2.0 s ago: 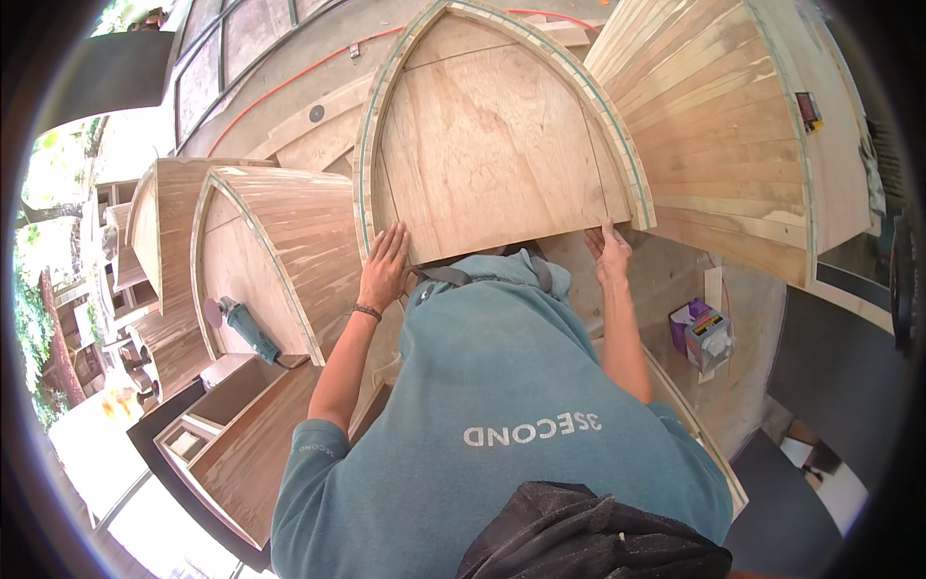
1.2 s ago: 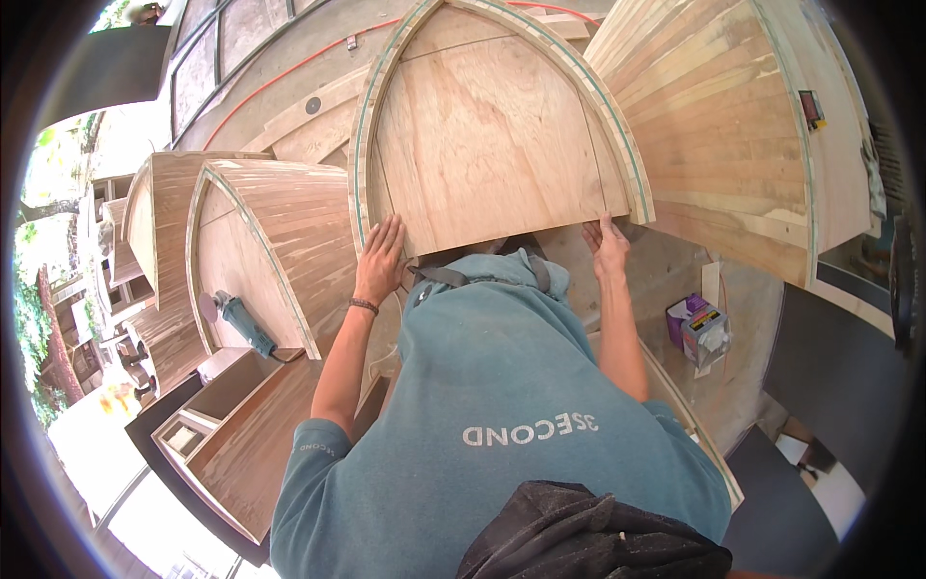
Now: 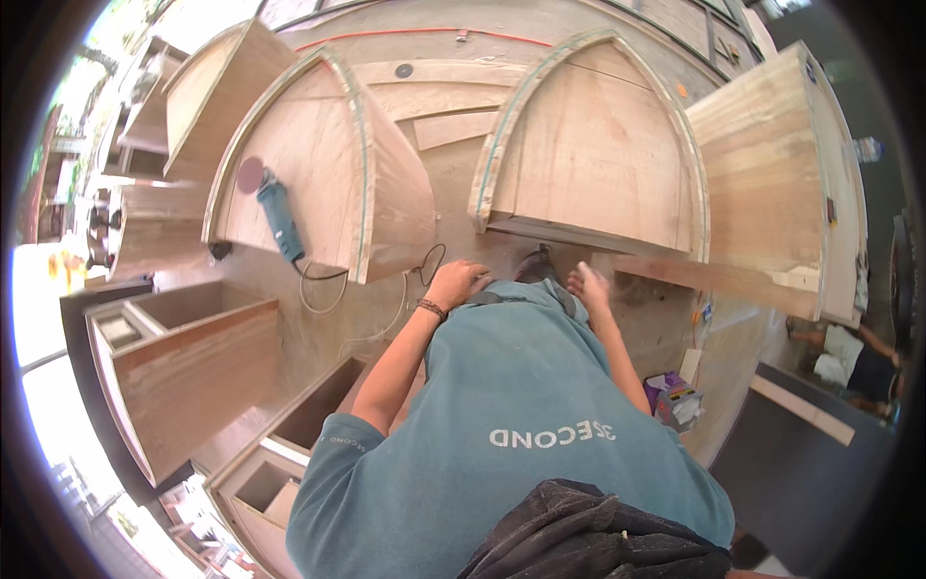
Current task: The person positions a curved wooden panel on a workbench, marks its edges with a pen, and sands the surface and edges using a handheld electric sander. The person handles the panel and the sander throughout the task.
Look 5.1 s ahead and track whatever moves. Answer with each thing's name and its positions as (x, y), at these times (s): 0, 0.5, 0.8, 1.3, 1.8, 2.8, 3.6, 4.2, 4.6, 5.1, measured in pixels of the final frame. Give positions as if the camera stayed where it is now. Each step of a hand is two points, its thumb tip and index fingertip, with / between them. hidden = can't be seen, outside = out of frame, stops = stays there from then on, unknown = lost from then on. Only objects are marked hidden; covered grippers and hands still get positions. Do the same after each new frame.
left hand: (489, 283)/(487, 273) (434, 332)/(429, 332) (437, 344)/(436, 350) (428, 361)/(431, 363) (403, 372)/(407, 372) (325, 366)/(329, 367) (209, 282)/(214, 284) (192, 243)/(196, 245) (195, 224)/(197, 227) (194, 203)/(196, 204)
right hand: (579, 262)/(575, 267) (503, 266)/(505, 267) (472, 268)/(475, 267) (427, 262)/(443, 263) (340, 252)/(345, 245) (237, 254)/(240, 245) (280, 124)/(291, 121) (272, 141)/(282, 141) (305, 110)/(312, 115) (296, 108)/(301, 110)

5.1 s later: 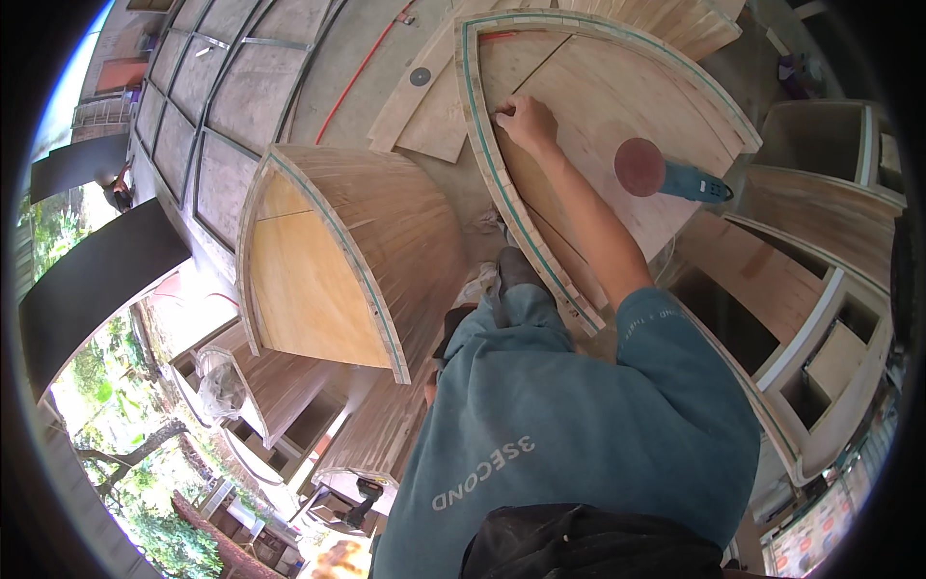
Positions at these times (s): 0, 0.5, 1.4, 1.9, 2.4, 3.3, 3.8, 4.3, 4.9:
left hand: (445, 367)/(444, 367) (439, 365)/(436, 364) (449, 363)/(446, 359) (427, 369)/(430, 368) (375, 345)/(356, 341) (478, 406)/(480, 405) (418, 408)/(418, 403) (309, 355)/(294, 344) (299, 321)/(284, 306)
right hand: (498, 117)/(501, 115) (494, 119)/(499, 118) (499, 113)/(508, 112) (472, 198)/(478, 196) (482, 301)/(486, 294) (373, 347)/(359, 314) (349, 309)/(351, 272) (324, 290)/(326, 253) (303, 285)/(298, 249)

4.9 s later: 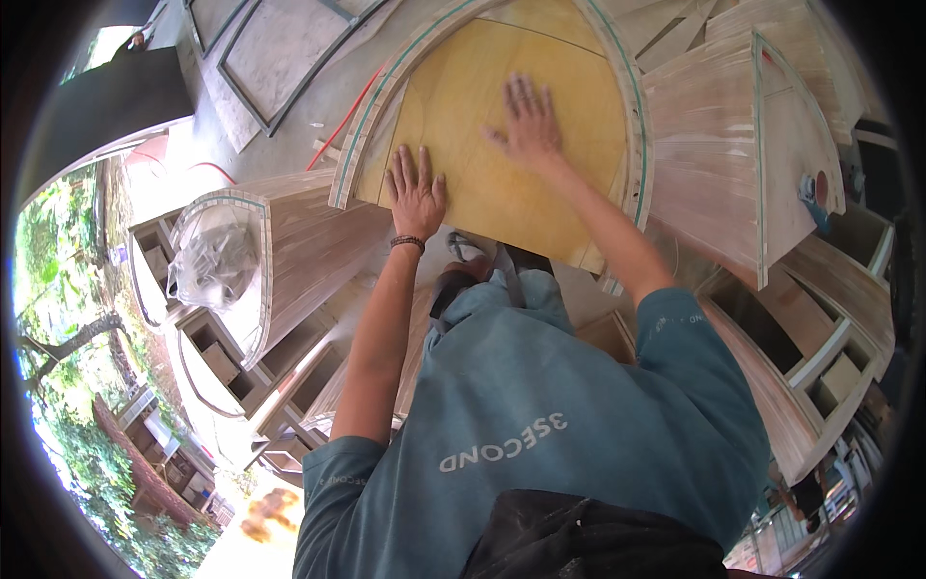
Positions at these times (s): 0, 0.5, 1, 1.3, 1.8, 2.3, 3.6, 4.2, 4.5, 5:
left hand: (440, 177)/(421, 149) (442, 177)/(421, 147) (455, 197)/(418, 160) unknown
right hand: (484, 129)/(506, 83) (499, 179)/(508, 134) (529, 49)/(573, 24) (512, 24)/outside (530, 11)/outside (493, 99)/(483, 59) (470, 164)/(481, 125) (467, 262)/(468, 251) (516, 284)/(520, 283) (485, 340)/(491, 335)

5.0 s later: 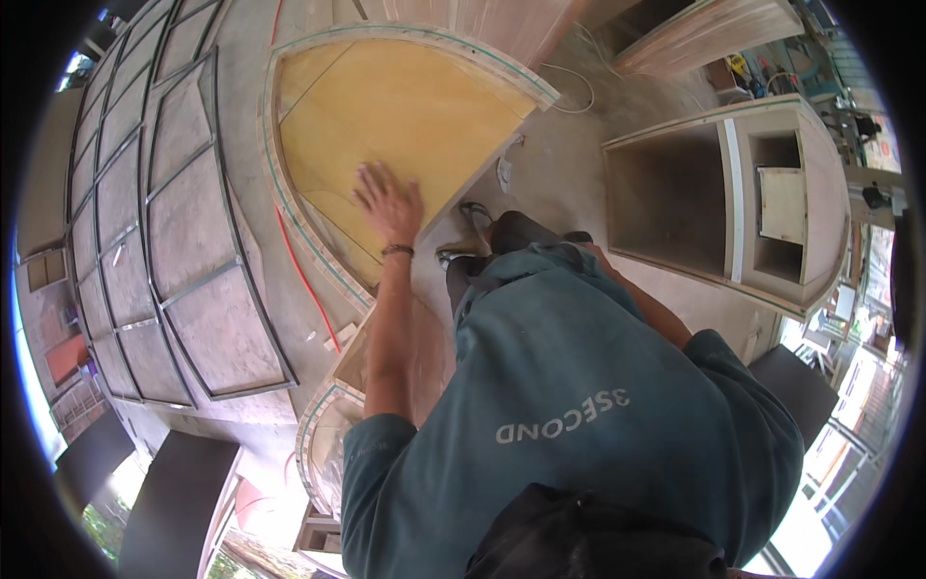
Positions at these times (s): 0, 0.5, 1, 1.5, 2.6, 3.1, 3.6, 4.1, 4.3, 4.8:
left hand: (414, 180)/(378, 162) (390, 179)/(359, 166) (549, 128)/(538, 101) (601, 53)/(596, 33) outside outside outside outside outside outside
right hand: (569, 256)/(568, 251) (579, 230)/(579, 228) (624, 187)/(622, 190) (619, 178)/(616, 181) (619, 43)/(620, 49) outside outside outside outside outside

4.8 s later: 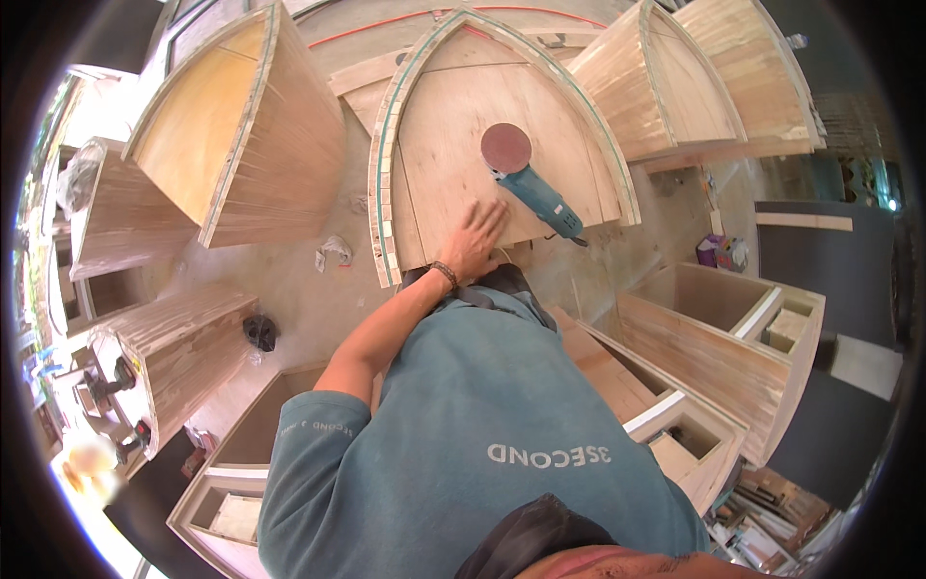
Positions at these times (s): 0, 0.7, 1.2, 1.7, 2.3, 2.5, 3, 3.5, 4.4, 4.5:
teal electric disc sander: (532, 188) (520, 179) (519, 183) (519, 184) (506, 232) (431, 289) (299, 294) (194, 234) (161, 212) (149, 214)
left hand: (497, 261)/(507, 217) (456, 266)/(443, 276) (434, 361)/(431, 369) (464, 378)/(461, 380) (398, 382)/(397, 382) (363, 386)/(363, 386) (339, 362)/(341, 361) (276, 378)/(281, 383) (194, 292)/(197, 292) (181, 278)/(185, 280)
right hand: (537, 322)/(539, 323) (534, 201)/(553, 173) (513, 203)/(526, 167) (504, 194)/(521, 151) (496, 235)/(505, 214) (430, 291)/(439, 270) (307, 292)/(316, 275) (204, 221)/(212, 235) (183, 183)/(187, 193) (171, 184)/(176, 192)

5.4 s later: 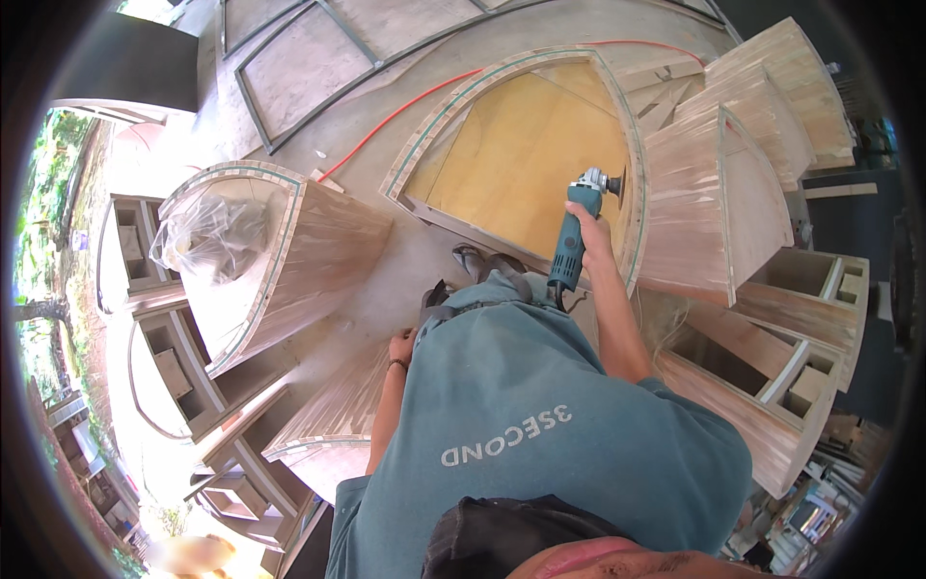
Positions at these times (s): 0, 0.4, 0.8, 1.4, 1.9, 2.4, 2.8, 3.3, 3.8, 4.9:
teal electric disc sander: (579, 226) (566, 194) (565, 192) (563, 189) (550, 290) (614, 313) (725, 296) (747, 243) (750, 239) (742, 253)
left hand: (415, 329)/(410, 329) (406, 321)/(403, 322) (402, 337)/(396, 339) (403, 275)/(403, 275) (427, 290)/(429, 292) (432, 213)/(436, 220) (437, 238)/(436, 242) (436, 309)/(441, 309) (444, 279)/(443, 283) (422, 205)/(427, 212)
right hand: (568, 203)/(570, 209) (550, 194)/(580, 194) (545, 199)/(574, 190) (542, 205)/(574, 196) (538, 315)/(556, 302) (593, 334)/(612, 315) (705, 307)/(716, 302) (735, 250)/(748, 249) (740, 242)/(755, 239) (589, 279)/(579, 284)

